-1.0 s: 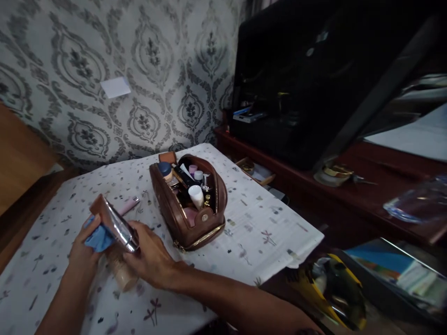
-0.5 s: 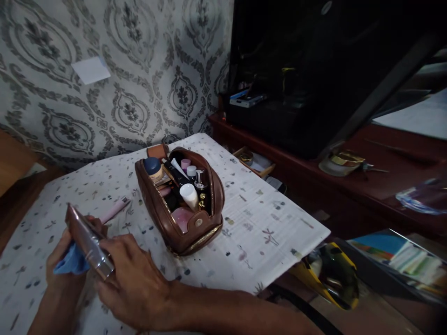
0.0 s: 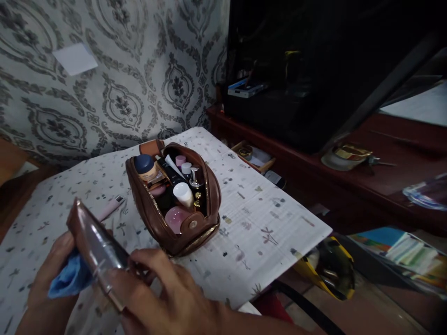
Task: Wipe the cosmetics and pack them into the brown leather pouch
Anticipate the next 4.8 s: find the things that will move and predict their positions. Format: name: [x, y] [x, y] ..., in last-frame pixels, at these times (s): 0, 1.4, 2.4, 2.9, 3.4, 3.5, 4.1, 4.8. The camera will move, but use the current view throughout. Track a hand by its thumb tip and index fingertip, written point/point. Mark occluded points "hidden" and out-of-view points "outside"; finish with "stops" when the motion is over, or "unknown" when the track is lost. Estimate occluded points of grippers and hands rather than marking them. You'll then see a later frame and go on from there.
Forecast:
shiny bronze tube with silver cap: [99, 251] [167, 201] [157, 200] [163, 213] [166, 213] [168, 214] [174, 219] [174, 219]
blue wiping cloth: [70, 277] [129, 240] [127, 241] [126, 241] [130, 242] [128, 243] [93, 231] [73, 252]
pink tube with silver cap: [107, 210] [107, 210] [107, 210] [107, 210] [107, 210] [107, 210] [109, 211] [99, 220]
left hand: [85, 225]/[96, 235] [137, 215]/[148, 205] [135, 216]/[147, 207] [134, 217]/[146, 209] [136, 216]/[150, 203] [135, 217]/[146, 198] [98, 225]/[95, 216] [90, 231]/[92, 221]
right hand: [109, 307]/[107, 273] [181, 228]/[184, 210] [162, 213]/[171, 207] [174, 218]/[183, 225] [180, 229]/[178, 228] [180, 229]/[176, 227] [129, 281]/[120, 288] [117, 249]/[125, 229]

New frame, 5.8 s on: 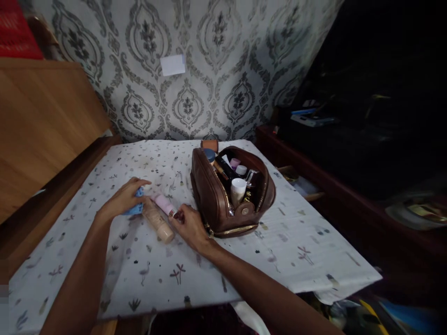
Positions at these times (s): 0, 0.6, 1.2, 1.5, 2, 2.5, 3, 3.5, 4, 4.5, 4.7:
blue wiping cloth: [135, 205] [162, 203] [158, 202] [155, 199] [146, 196] [173, 206] [150, 201] [157, 200] hidden hidden hidden
pink tube with silver cap: [163, 202] [170, 209] [169, 204] [167, 204] [163, 201] [175, 207] [162, 208] [163, 209] [164, 209] [157, 209] [157, 209]
left hand: [151, 194]/[154, 184] [169, 192]/[169, 195] [164, 190]/[162, 195] [160, 188]/[159, 193] [149, 181]/[150, 188] [177, 194]/[176, 200] [156, 191]/[155, 194] [160, 188]/[160, 190] [171, 195]/[168, 203] [162, 189]/[160, 195] [165, 187]/[162, 193]
right hand: [172, 218]/[177, 219] [172, 220]/[176, 219] [173, 207]/[179, 207] [174, 208]/[179, 209] [176, 208]/[178, 205] [176, 211]/[178, 207] [175, 212]/[177, 205] [172, 212]/[175, 208] [172, 211]/[175, 205] [172, 209]/[179, 202] [171, 210]/[176, 207]

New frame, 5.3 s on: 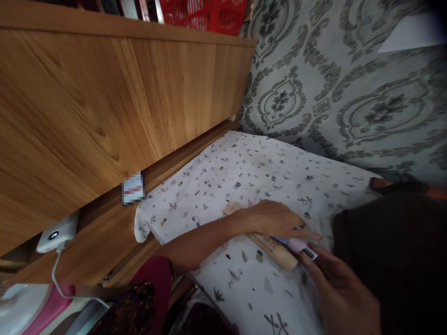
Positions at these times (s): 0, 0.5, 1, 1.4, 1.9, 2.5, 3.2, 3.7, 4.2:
blue wiping cloth: [283, 240] [269, 224] [278, 220] hidden hidden hidden [273, 225] stops
pink tube with silver cap: [296, 245] [282, 238] [273, 240] [276, 244] [293, 254] [295, 239] [299, 241] [295, 245] [283, 243]
left hand: [321, 239]/[289, 236] [301, 222]/[283, 223] [305, 222]/[287, 219] [310, 230]/[292, 224] [330, 252]/[307, 239] [306, 217]/[285, 217] [301, 212]/[283, 218] [305, 212]/[283, 218] [303, 214]/[277, 215]
right hand: [300, 252]/[304, 246] [299, 251]/[299, 243] [287, 259]/[284, 255] [288, 260]/[285, 253] [292, 260]/[292, 254] [317, 261]/[317, 250] [316, 262]/[317, 255] [302, 265]/[328, 241] [292, 273]/[304, 245]

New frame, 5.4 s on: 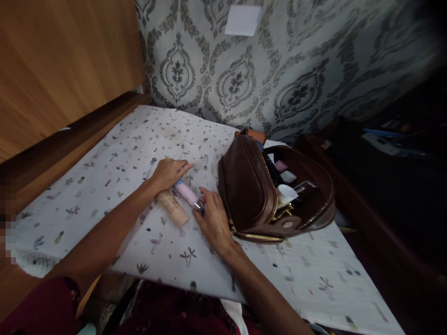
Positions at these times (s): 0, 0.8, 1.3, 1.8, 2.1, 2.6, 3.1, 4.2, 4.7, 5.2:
blue wiping cloth: [177, 183] [176, 182] [177, 181] [175, 181] [174, 170] [205, 180] [269, 230] [239, 224] [232, 212] [230, 197]
pink tube with silver cap: [186, 193] [186, 191] [186, 192] [187, 192] [197, 190] [265, 224] hidden [360, 212] [364, 219] [364, 219]
left hand: [192, 164]/[183, 174] [191, 163]/[182, 172] [191, 163]/[182, 172] [187, 162]/[181, 171] [179, 150]/[179, 161] [215, 150]/[207, 167] [302, 213]/[275, 211] [264, 204]/[246, 208] [258, 194]/[238, 191] [255, 179]/[241, 163]
right hand: [199, 209]/[197, 188] [201, 203]/[199, 187] [200, 205]/[198, 189] [196, 206]/[193, 196] [199, 204]/[197, 193] [241, 254]/[237, 225] [438, 257]/[395, 234] [281, 180]/[278, 163] [303, 172]/[288, 176] [309, 198]/[297, 205]

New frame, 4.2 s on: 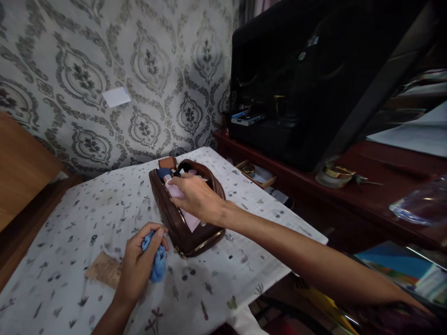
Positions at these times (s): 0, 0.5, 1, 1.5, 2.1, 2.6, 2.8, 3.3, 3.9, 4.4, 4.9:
blue wiping cloth: [156, 258] [154, 248] [153, 235] [154, 235] [156, 234] [154, 238] stops
slim black cosmetic sticks: [184, 184] [184, 184] [184, 184] [184, 184] [184, 184] [178, 181] [180, 178] [177, 172] [180, 196] stops
left hand: [164, 228]/[165, 236] [163, 220]/[160, 223] [158, 209]/[154, 198] [161, 208]/[158, 195] [162, 209]/[163, 201] [161, 214]/[164, 209] stops
right hand: [175, 197]/[169, 186] [182, 184]/[181, 190] [193, 199]/[196, 206] [196, 213]/[194, 216] [188, 183]/[191, 193] [176, 182]/[176, 175] [176, 183]/[176, 174] [175, 176]/[171, 170] [189, 194]/[165, 184] [186, 213]/[178, 202] [188, 187]/[178, 184]

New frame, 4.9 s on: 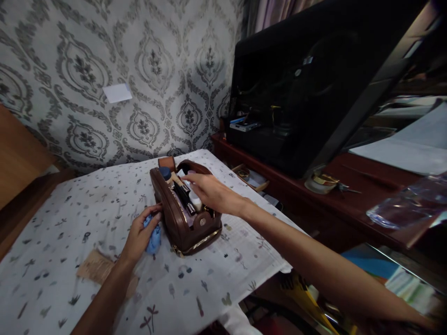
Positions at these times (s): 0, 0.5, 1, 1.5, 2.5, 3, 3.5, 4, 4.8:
blue wiping cloth: [153, 236] [153, 237] [153, 237] [152, 238] [153, 238] [153, 237] [153, 237] [135, 235] [95, 264]
beige foundation tube: [101, 269] [101, 269] [101, 269] [101, 269] [101, 269] [101, 269] [101, 269] [101, 269] [111, 277]
left hand: [161, 213]/[164, 208] [161, 213]/[164, 208] [162, 213]/[164, 208] [162, 213]/[164, 209] [162, 214]/[164, 209] [162, 214]/[164, 209] [162, 214]/[165, 209] [142, 209]/[145, 205] [101, 251]/[105, 248]
right hand: [190, 186]/[179, 183] [189, 210]/[187, 200] [184, 203]/[179, 198] [195, 196]/[191, 195] [185, 204]/[190, 196] [184, 203]/[187, 194] [179, 201]/[184, 191] [178, 196]/[178, 201] [114, 304]/[121, 271]

